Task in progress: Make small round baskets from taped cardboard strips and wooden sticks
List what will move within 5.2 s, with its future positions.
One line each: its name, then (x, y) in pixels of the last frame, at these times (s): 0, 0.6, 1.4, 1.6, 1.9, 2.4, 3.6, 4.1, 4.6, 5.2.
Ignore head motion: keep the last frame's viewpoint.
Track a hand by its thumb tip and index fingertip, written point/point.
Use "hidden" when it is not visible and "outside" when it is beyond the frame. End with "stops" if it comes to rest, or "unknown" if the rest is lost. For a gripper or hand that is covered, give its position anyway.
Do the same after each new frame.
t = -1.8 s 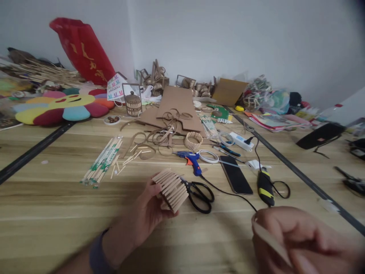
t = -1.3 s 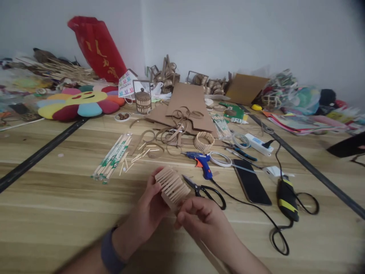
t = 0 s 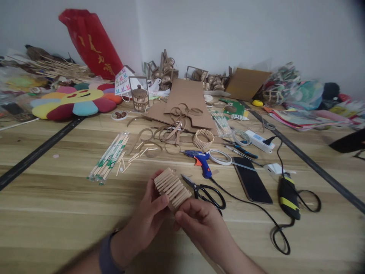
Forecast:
round wooden stick basket: (173, 189) (172, 189) (172, 189) (172, 190) (170, 189) (167, 190) (154, 185) (158, 187) (164, 185) (164, 183)
thin brown cardboard strip: (197, 244) (198, 244) (175, 215) (174, 215) (173, 215) (172, 214) (161, 216) (160, 211) (167, 205) (171, 204)
left hand: (167, 194)/(165, 173) (161, 189)/(165, 173) (168, 192)/(166, 173) (168, 192)/(164, 172) (168, 195)/(162, 173) (169, 203)/(155, 173) (134, 183)/(153, 170) (138, 183)/(151, 180) (147, 178)/(163, 175) (167, 193)/(156, 166)
right hand: (174, 210)/(179, 226) (176, 212)/(180, 227) (174, 211)/(179, 226) (174, 212)/(179, 226) (175, 211)/(180, 224) (170, 212)/(176, 220) (170, 224)/(176, 229) (172, 205)/(173, 211) (175, 201)/(177, 207) (175, 201)/(178, 210)

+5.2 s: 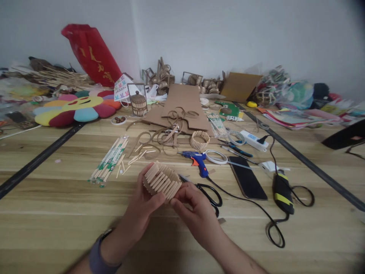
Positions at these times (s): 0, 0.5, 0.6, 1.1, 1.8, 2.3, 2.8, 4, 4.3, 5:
round wooden stick basket: (162, 182) (159, 184) (160, 183) (159, 181) (155, 179) (151, 175) (154, 178) (161, 185) (163, 187) (166, 181)
thin brown cardboard strip: (168, 201) (172, 201) (171, 201) (170, 200) (167, 199) (168, 198) (171, 206) (165, 209) (166, 211) (168, 201)
left hand: (164, 190)/(154, 166) (171, 200)/(149, 169) (169, 200)/(150, 169) (164, 191)/(148, 167) (155, 188)/(147, 168) (150, 179)/(147, 168) (150, 177)/(151, 170) (145, 184)/(162, 181) (145, 184)/(164, 182) (159, 192)/(150, 169)
right hand: (172, 199)/(175, 207) (170, 200)/(172, 208) (170, 202)/(172, 207) (171, 204)/(174, 210) (172, 198)/(175, 194) (175, 203)/(181, 211) (178, 215)/(186, 223) (174, 199)/(180, 206) stops

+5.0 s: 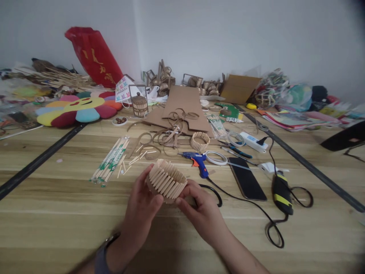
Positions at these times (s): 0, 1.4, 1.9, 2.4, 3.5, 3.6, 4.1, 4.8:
round wooden stick basket: (167, 181) (160, 181) (150, 169) (148, 168) (164, 188) (164, 188) (165, 180) (156, 183)
thin brown cardboard strip: (169, 201) (175, 200) (169, 196) (174, 205) (169, 214) (168, 214) (167, 203) (172, 201)
left hand: (160, 192)/(151, 169) (165, 200)/(145, 165) (148, 178)/(143, 162) (148, 178)/(142, 160) (144, 191)/(164, 180) (145, 191)/(164, 185) (149, 189)/(154, 166) (161, 205)/(140, 169)
right hand: (176, 197)/(179, 205) (178, 201)/(168, 202) (183, 202)/(180, 194) (182, 210)/(187, 219) (180, 200)/(182, 205) (179, 201)/(181, 205) (178, 198)/(180, 203) (180, 199)/(173, 199)

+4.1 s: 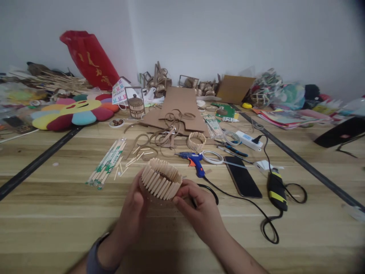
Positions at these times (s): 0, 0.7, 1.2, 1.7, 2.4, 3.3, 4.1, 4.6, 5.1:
round wooden stick basket: (161, 180) (152, 183) (138, 170) (144, 175) (153, 185) (156, 190) (158, 189) (165, 187) (177, 180)
thin brown cardboard strip: (163, 202) (167, 201) (140, 191) (161, 199) (171, 202) (164, 214) (164, 210) (155, 197) (172, 190)
left hand: (144, 189)/(150, 167) (157, 205)/(136, 170) (121, 183)/(137, 162) (125, 186)/(143, 167) (129, 190)/(154, 171) (132, 186)/(163, 182) (137, 192)/(164, 184) (169, 199)/(161, 178) (167, 197)/(156, 180)
right hand: (173, 197)/(175, 202) (174, 198)/(169, 199) (182, 198)/(184, 181) (181, 200)/(185, 204) (178, 194)/(178, 202) (177, 197)/(181, 195) (177, 191)/(181, 197) (170, 205)/(173, 178) (183, 194)/(180, 173)

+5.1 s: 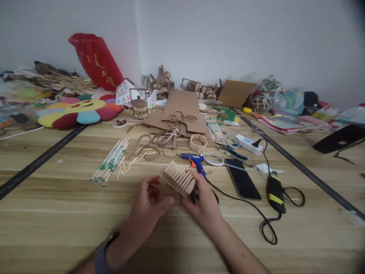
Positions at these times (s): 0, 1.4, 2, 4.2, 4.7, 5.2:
round wooden stick basket: (179, 180) (197, 166) (178, 162) (171, 165) stops
thin brown cardboard strip: (174, 189) (192, 172) hidden hidden hidden hidden
left hand: (170, 195)/(158, 179) (136, 198)/(144, 185) (163, 189)/(170, 196) (151, 173)/(152, 177) (145, 154)/(147, 156) (163, 226)/(166, 230)
right hand: (184, 193)/(182, 172) (196, 174)/(202, 159) (186, 170)/(179, 155) unknown

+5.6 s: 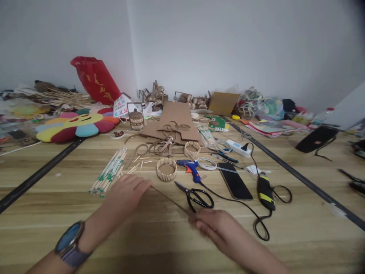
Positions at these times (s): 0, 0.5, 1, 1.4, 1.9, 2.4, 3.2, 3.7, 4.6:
round wooden stick basket: (167, 170) (167, 170) (167, 170) (167, 170) (167, 170) (167, 170) (162, 165) (158, 163) hidden
thin brown cardboard strip: (170, 199) (171, 155) (166, 162) (165, 166) (166, 166) (165, 166) (170, 162) (164, 148) (171, 149)
left hand: (140, 186)/(149, 187) (146, 159)/(148, 157) unknown
right hand: (196, 219)/(194, 229) (194, 158)/(196, 162) (177, 185)/(173, 183) (171, 181)/(166, 171) (170, 177)/(169, 176) (169, 176)/(168, 174) (174, 169)/(170, 164) (171, 149)/(172, 144) (175, 156)/(173, 161)

